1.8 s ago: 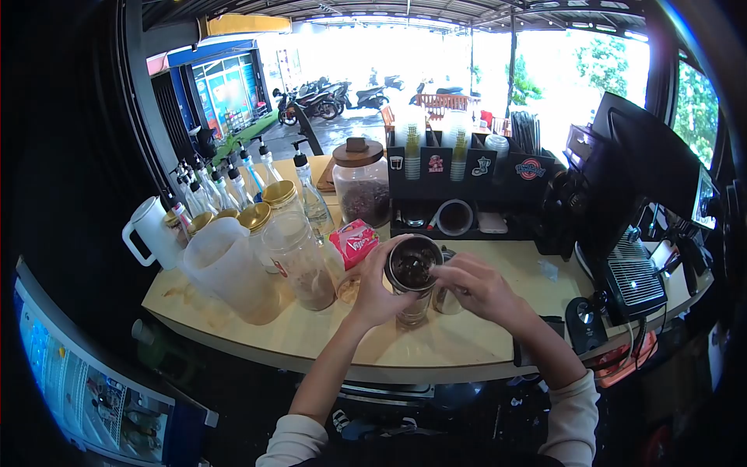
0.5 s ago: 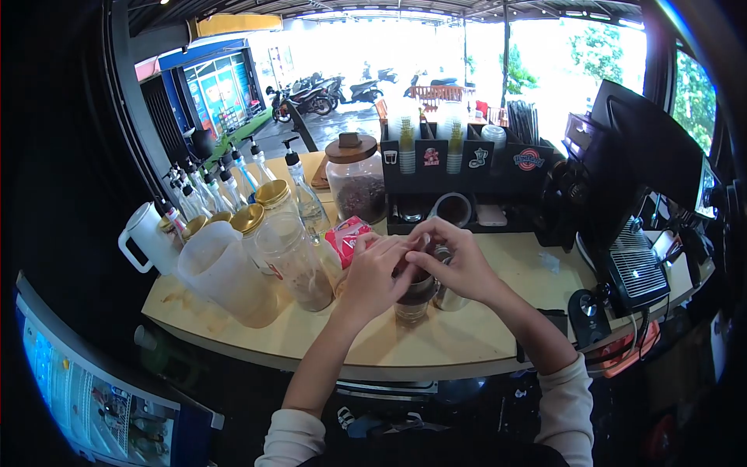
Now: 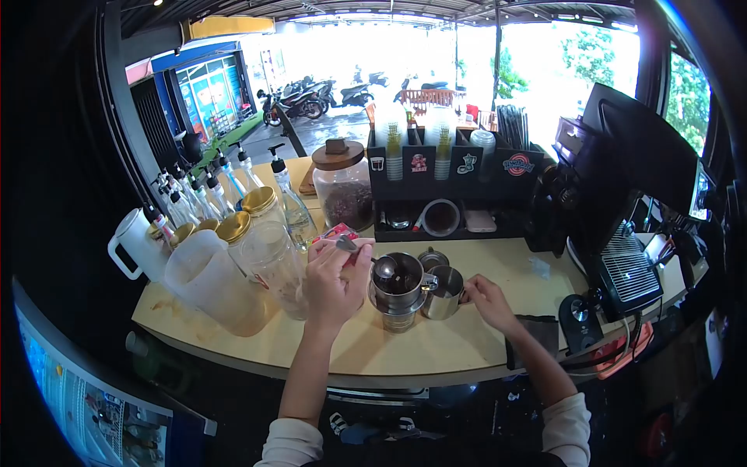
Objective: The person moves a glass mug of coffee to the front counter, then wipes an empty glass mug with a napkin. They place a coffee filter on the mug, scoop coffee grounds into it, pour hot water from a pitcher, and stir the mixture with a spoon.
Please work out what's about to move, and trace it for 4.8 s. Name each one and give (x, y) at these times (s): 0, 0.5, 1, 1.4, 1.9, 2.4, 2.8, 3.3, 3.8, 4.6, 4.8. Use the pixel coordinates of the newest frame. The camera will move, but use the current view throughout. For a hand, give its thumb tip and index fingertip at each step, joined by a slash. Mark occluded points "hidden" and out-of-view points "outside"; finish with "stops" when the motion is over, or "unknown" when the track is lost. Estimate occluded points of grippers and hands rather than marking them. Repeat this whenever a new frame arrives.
small stainless steel pitcher: (441, 292) (469, 261) (433, 239) (416, 236) (409, 231) (404, 231) (413, 231) (414, 233) (418, 234) (454, 253) (458, 284)
left hand: (368, 251)/(371, 244) (351, 248)/(354, 243) (356, 248)/(359, 239) (360, 247)/(363, 240) (367, 248)/(370, 240) (368, 248)/(371, 240) (363, 246)/(366, 238) (357, 244)/(360, 235) (350, 244)/(352, 236) (362, 255)/(359, 249) (371, 260)/(367, 257)
right hand: (466, 285)/(465, 291) (496, 249)/(497, 259) (453, 218)/(470, 222) (426, 216)/(446, 215) (413, 214)/(433, 209) (408, 213)/(426, 211) (416, 215)/(432, 212) (417, 218)/(433, 215) (422, 217)/(438, 215) (475, 228)/(486, 239) (476, 262)/(483, 271)

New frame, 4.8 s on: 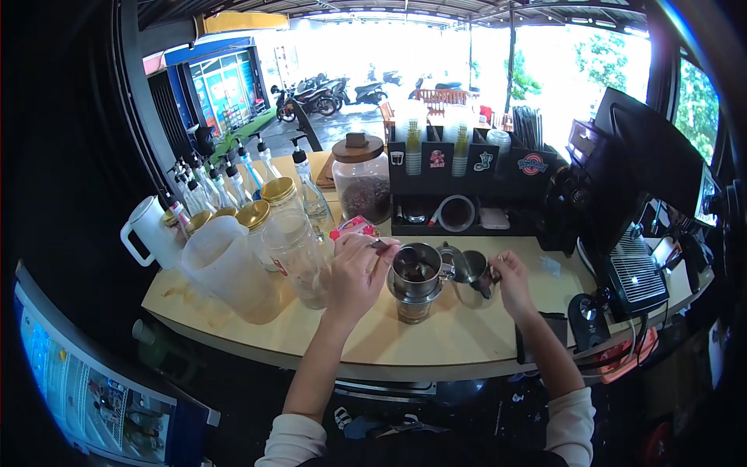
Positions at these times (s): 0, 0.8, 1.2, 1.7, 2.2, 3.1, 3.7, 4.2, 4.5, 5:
metal drip coffee filter: (416, 273) (416, 273) (413, 269) (420, 276) (421, 275) (418, 266) (416, 256) stops
metal spoon: (390, 249) (416, 269) (429, 279) (430, 270) (432, 261) (416, 268) (418, 270) (407, 274) (406, 274) (415, 274)
small stainless steel pitcher: (473, 277) (454, 282) stops
left hand: (394, 247)/(390, 244) (430, 272)/(433, 260) (426, 295)/(403, 246) (424, 298)/(407, 254) (423, 299)/(405, 252) (421, 290)/(408, 234) (423, 278)/(398, 228) (425, 271)/(394, 229) (419, 275)/(393, 226) (425, 277)/(398, 226)
right hand: (491, 256)/(497, 265) (442, 279)/(429, 248) (439, 283)/(436, 273) (441, 274)/(436, 266) (444, 270)/(438, 262) (439, 283)/(428, 271) (435, 294)/(430, 284) (422, 306)/(412, 293) (423, 308)/(414, 292) (433, 301)/(425, 288)

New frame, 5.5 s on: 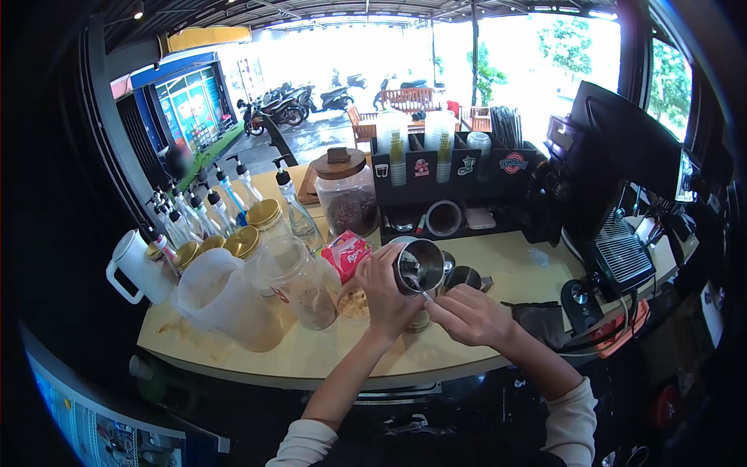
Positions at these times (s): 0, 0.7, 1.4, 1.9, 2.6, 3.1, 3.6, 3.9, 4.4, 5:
metal spoon: (421, 290) (422, 289) (432, 286) (424, 283) (425, 292) (425, 292) (436, 292) (428, 282) (436, 280) (428, 284)
left hand: (431, 284)/(401, 245) (423, 285)/(400, 249) (427, 290)/(394, 246) (430, 294)/(397, 249) (421, 295)/(411, 244) (417, 297)/(412, 242) (418, 296)/(414, 243) (425, 291)/(405, 242) (431, 294)/(408, 245) (425, 301)/(412, 246)
right hand: (437, 316)/(432, 305) (434, 321)/(431, 310) (438, 308)/(439, 297) (434, 307)/(433, 295) (439, 310)/(436, 300) (447, 312)/(434, 300) (449, 305)/(443, 292) (448, 304)/(441, 294) (448, 287)/(442, 273) (443, 295)/(437, 283)

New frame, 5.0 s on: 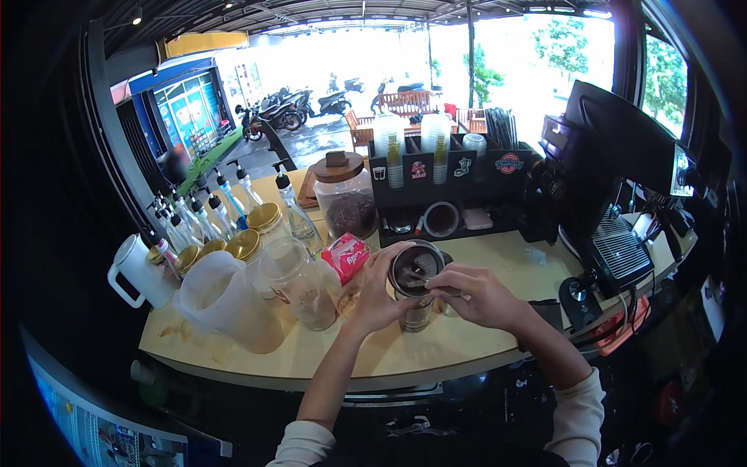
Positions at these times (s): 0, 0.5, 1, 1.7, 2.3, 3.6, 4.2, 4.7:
metal spoon: (425, 281) (423, 289) (428, 288) (435, 285) (437, 275) (437, 261) (432, 280) (396, 260)
left hand: (423, 299)/(409, 246) (421, 295)/(401, 244) (427, 294)/(396, 247) (429, 293)/(397, 248) (424, 298)/(403, 251) (432, 295)/(395, 261) (434, 288)/(431, 266) (405, 265)/(406, 257)
right hand: (440, 293)/(434, 280) (437, 300)/(436, 290) (436, 301)/(438, 291) (443, 292)/(443, 282) (450, 265)/(445, 264) (462, 244)/(456, 248) (444, 280)/(438, 269) (483, 277)/(481, 275)

